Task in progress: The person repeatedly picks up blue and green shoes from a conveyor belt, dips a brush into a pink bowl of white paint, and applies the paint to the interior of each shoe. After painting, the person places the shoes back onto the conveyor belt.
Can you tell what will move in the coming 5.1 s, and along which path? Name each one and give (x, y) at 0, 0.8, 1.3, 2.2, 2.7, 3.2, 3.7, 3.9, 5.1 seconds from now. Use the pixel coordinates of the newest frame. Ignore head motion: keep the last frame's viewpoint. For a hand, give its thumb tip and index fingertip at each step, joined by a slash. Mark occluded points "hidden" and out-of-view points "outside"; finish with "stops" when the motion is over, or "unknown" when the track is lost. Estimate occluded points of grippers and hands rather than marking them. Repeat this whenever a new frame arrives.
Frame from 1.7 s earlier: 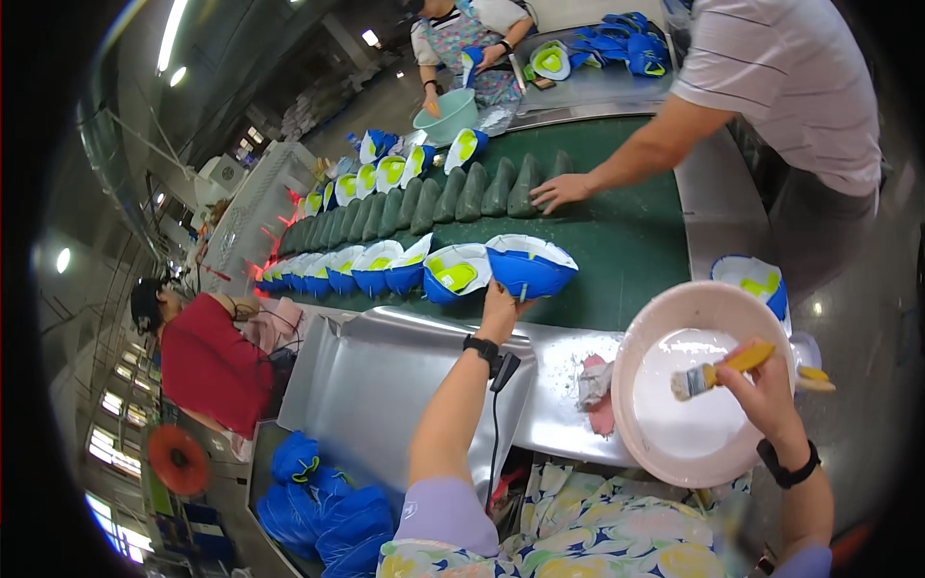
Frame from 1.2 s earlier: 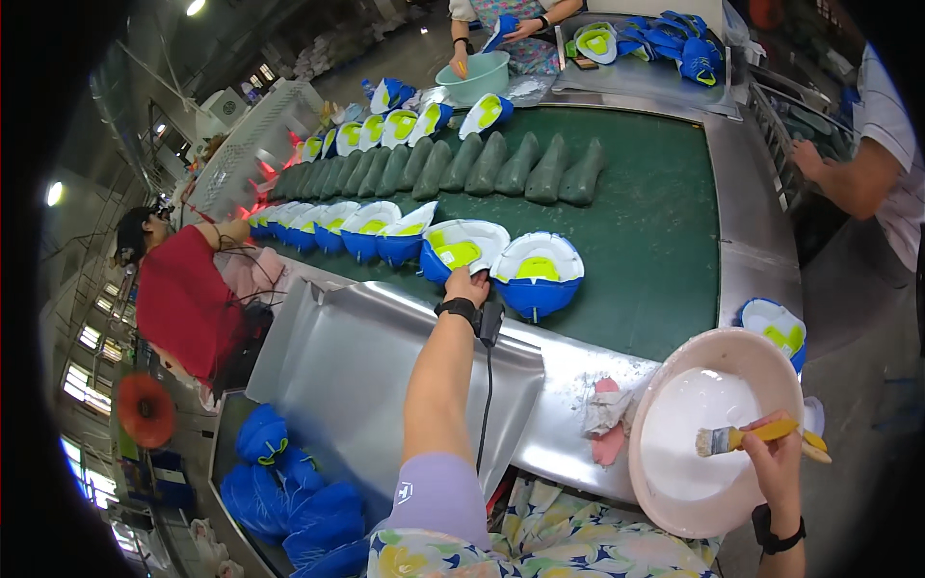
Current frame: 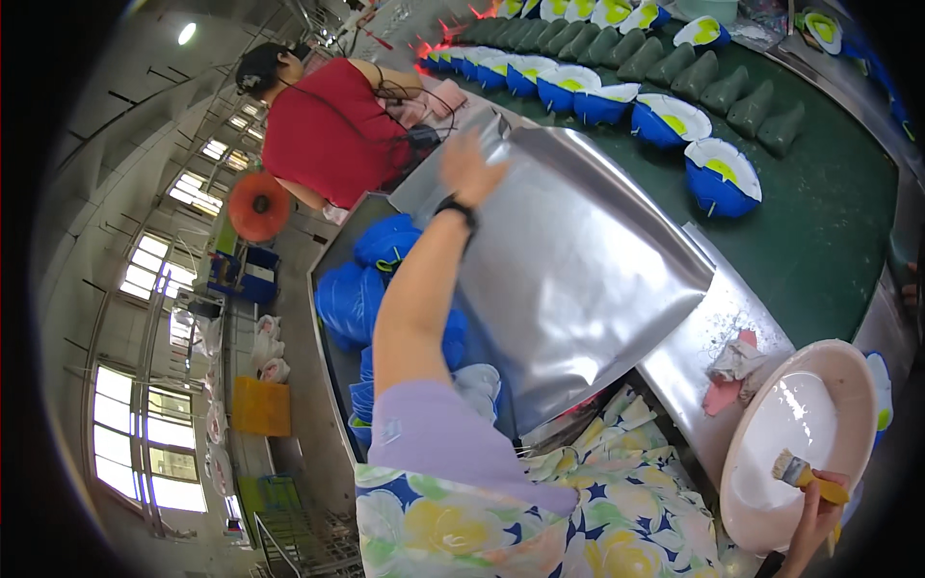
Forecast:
yellow-handled brush: (809, 478) (803, 483) (810, 395) (865, 448) (829, 449) (851, 491) (847, 443) (842, 442) (825, 476)
blue and green shoe upper: hidden (508, 233) (647, 319) hidden hidden hidden hidden hidden (773, 225)
blue and green shoe upper: hidden (473, 189) (524, 216) stops
left hand: (525, 167)/(492, 126) (492, 227)/(516, 216) (619, 282)/(646, 269) unknown
right hand: (816, 488)/(821, 481) (805, 488)/(812, 486) (803, 393)/(806, 401) (866, 445)/(866, 449) (835, 446)/(825, 444) (831, 496)/(850, 498) (834, 450)/(847, 448) (830, 448)/(842, 442) (834, 475)/(836, 474)

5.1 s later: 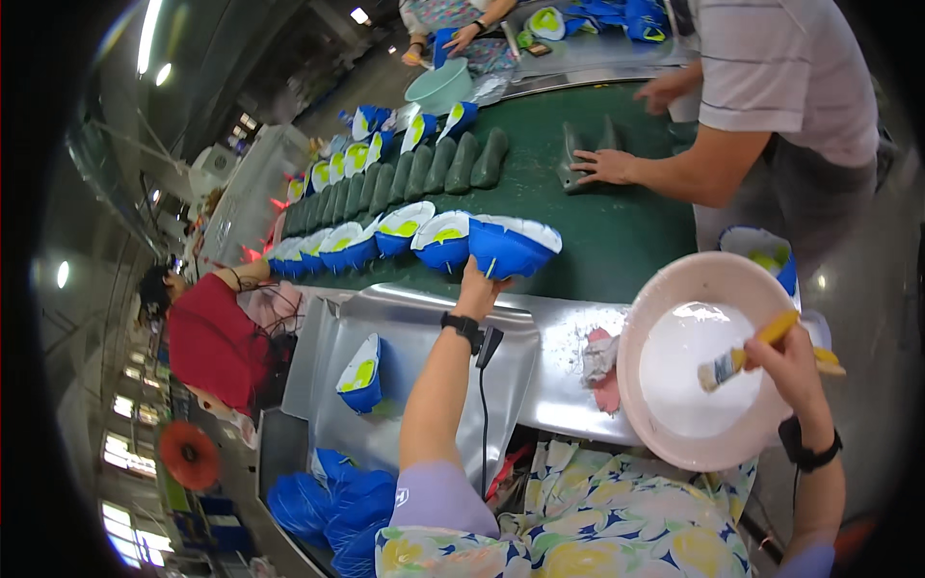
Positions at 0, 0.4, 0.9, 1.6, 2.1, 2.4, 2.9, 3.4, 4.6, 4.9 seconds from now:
yellow-handled brush: (743, 354) (750, 363) (666, 362) (731, 337) (758, 292) (744, 315) (739, 336) (674, 388) (714, 317) (739, 322)
blue and green shoe upper: (513, 246) (492, 240) stops
blue and green shoe upper: (361, 376) (361, 376) (463, 372) (472, 366) (623, 327) (616, 302) (610, 294) (650, 430) (635, 383) (556, 274)
left hand: (495, 255)/(495, 244) (394, 305)/(375, 291) (422, 388)/(427, 370) (457, 357)/(465, 330) (591, 287)/(606, 280) (604, 299)/(607, 279) (579, 278)/(571, 247) (611, 354)/(645, 341) (585, 315)/(614, 310) (521, 268)/(527, 260)
right hand: (749, 345)/(754, 340) (757, 355)/(761, 351) (659, 372)/(670, 359) (725, 351)/(735, 338) (749, 307)/(756, 292) (743, 311)/(742, 314) (736, 340)/(734, 334) (674, 403)/(682, 393) (714, 336)/(728, 316) (744, 322)/(749, 316)

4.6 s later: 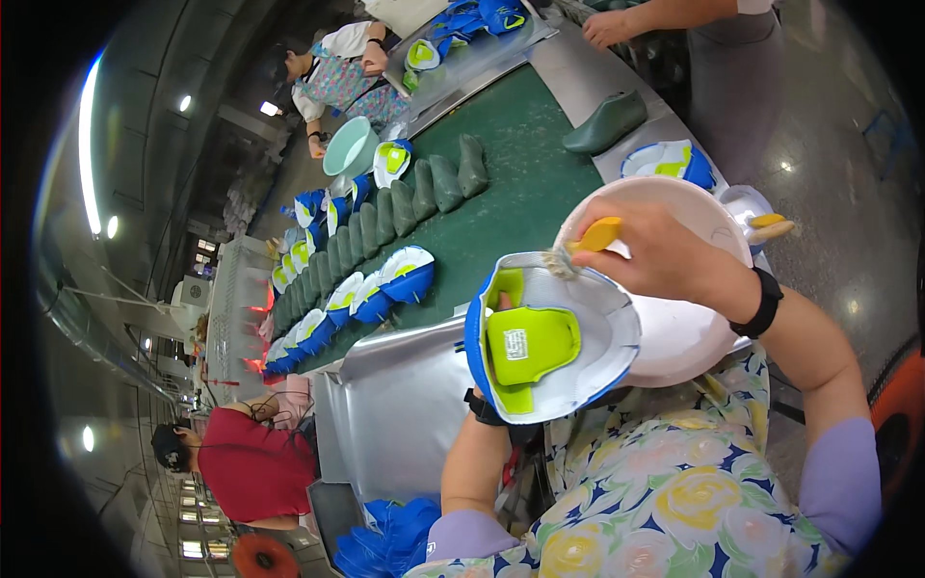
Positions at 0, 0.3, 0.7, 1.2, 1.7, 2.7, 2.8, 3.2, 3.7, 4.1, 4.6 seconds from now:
yellow-handled brush: (582, 246) (633, 238) (694, 267) (689, 277) (687, 300) (651, 303) (663, 281) (624, 218) (641, 226) (623, 261) (635, 236)
blue and green shoe upper: (551, 337) (466, 274) (445, 246) (418, 264) stops
blue and green shoe upper: hidden hidden hidden hidden (421, 451) (401, 381) (360, 393) (526, 321) (530, 281) (517, 277) (505, 280)
left hand: (496, 297)/(526, 283) (449, 282)/(455, 273) (450, 262)/(439, 257) (389, 470)/(375, 461) (400, 424)/(395, 404) (385, 394)/(368, 373) (348, 395)/(332, 373) (489, 310)/(488, 277) (520, 288)/(514, 262) (506, 291)/(489, 271) (475, 286)/(460, 261)
right hand: (591, 263)/(598, 238) (636, 236)/(643, 228) (700, 260)/(703, 249) (694, 263)/(694, 260) (695, 296)/(692, 283) (654, 319)/(651, 302) (664, 295)/(663, 278) (625, 233)/(628, 212) (632, 226)/(646, 223) (616, 253)/(623, 264) (634, 253)/(638, 230)

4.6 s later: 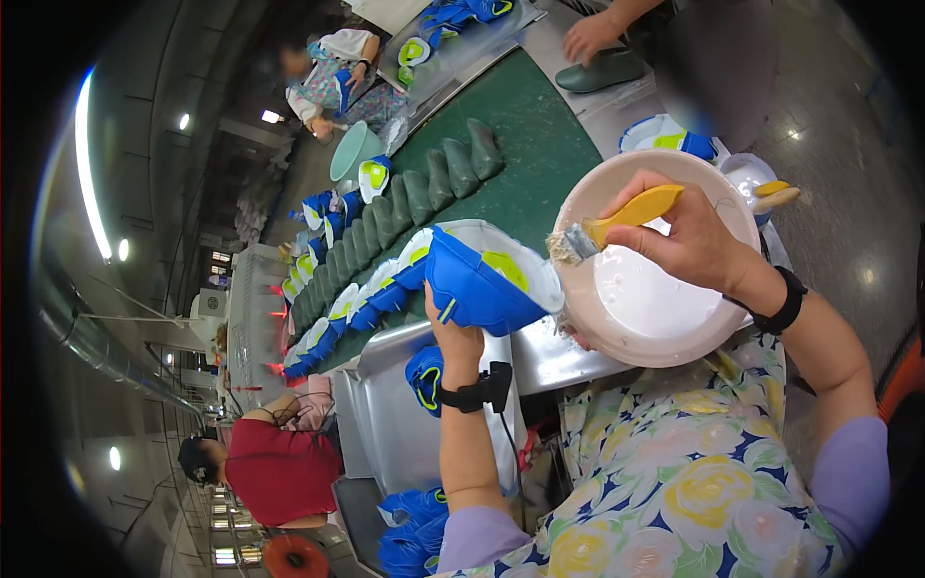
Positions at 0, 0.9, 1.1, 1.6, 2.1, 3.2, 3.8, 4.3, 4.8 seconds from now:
yellow-handled brush: (608, 225) (554, 249) (598, 243) (602, 283) (584, 222) (652, 291) (616, 195) (629, 239) (641, 224)
blue and green shoe upper: (491, 277) (553, 342) (553, 332) (549, 320) (505, 274) (432, 253) stops
left hand: (464, 285)/(448, 262) (511, 308)/(529, 284) (496, 309)/(512, 286) (498, 298)/(520, 286) (459, 275)/(467, 257) (422, 374)/(414, 357) unknown
right hand: (608, 243)/(612, 218) (561, 270)/(564, 245) (598, 262)/(606, 236) (605, 292)/(605, 271) (583, 225)/(598, 210) (656, 314)/(658, 297) (615, 215)/(627, 192) (621, 235)/(627, 229) (647, 244)/(648, 222)

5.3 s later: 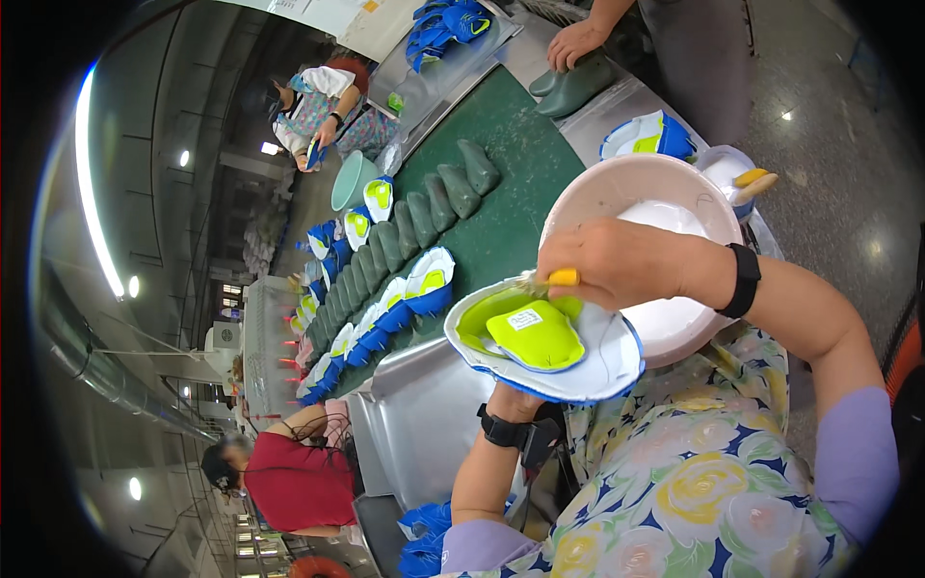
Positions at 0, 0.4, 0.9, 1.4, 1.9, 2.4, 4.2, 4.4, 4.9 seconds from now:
yellow-handled brush: (549, 279) (602, 248) (581, 240) (619, 219) (686, 252) (693, 247) (609, 202) (584, 194) (618, 201)
blue and green shoe upper: hidden hidden (553, 337) (492, 285) (472, 255) (443, 263) stops
blue and green shoe upper: hidden hidden hidden hidden hidden hidden (503, 318) (541, 295) (538, 245)
right hand: (559, 297)/(556, 278) (598, 265)/(603, 241) (587, 260)/(590, 235) (613, 220)/(632, 215) (686, 242)/(691, 235) (694, 227)/(695, 227) (611, 209)/(615, 196) (586, 211)/(590, 193) (608, 199)/(626, 199)

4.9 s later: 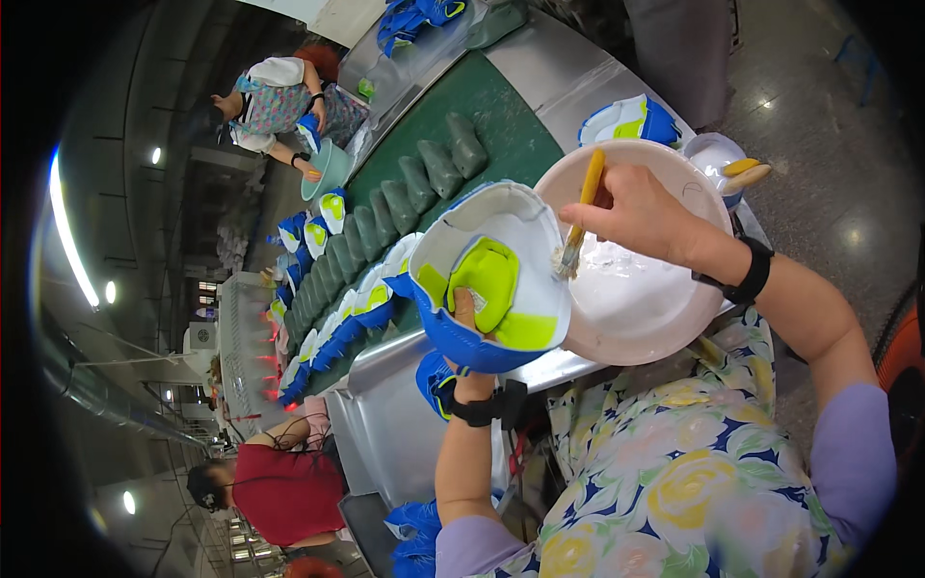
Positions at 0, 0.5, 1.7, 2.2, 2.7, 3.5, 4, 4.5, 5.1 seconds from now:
yellow-handled brush: (581, 214) (589, 245) (544, 249) (552, 227) (618, 243) (602, 284) (532, 206) (587, 211) (594, 208)
blue and green shoe upper: (488, 277) (474, 271) (540, 335) (529, 338) (435, 243) (431, 254) stops
blue and green shoe upper: (437, 383) (437, 383) (437, 383) (437, 383) (437, 383) (439, 387) (489, 314) (508, 254) (493, 268)
left hand: (472, 292)/(451, 268) (448, 292)/(426, 271) (495, 311)/(499, 287) (495, 316)/(492, 284) (432, 260)/(410, 251) (447, 387)/(438, 372) (462, 302)/(463, 275) (484, 278)/(467, 250) (443, 267)/(448, 247)
right hand: (569, 214)/(590, 209) (577, 254)/(587, 242) (555, 263)/(557, 243) (545, 242)/(554, 215) (613, 245)/(627, 240) (605, 295)/(605, 280) (540, 226)/(539, 211) (578, 214)/(589, 209) (592, 224)/(590, 202)

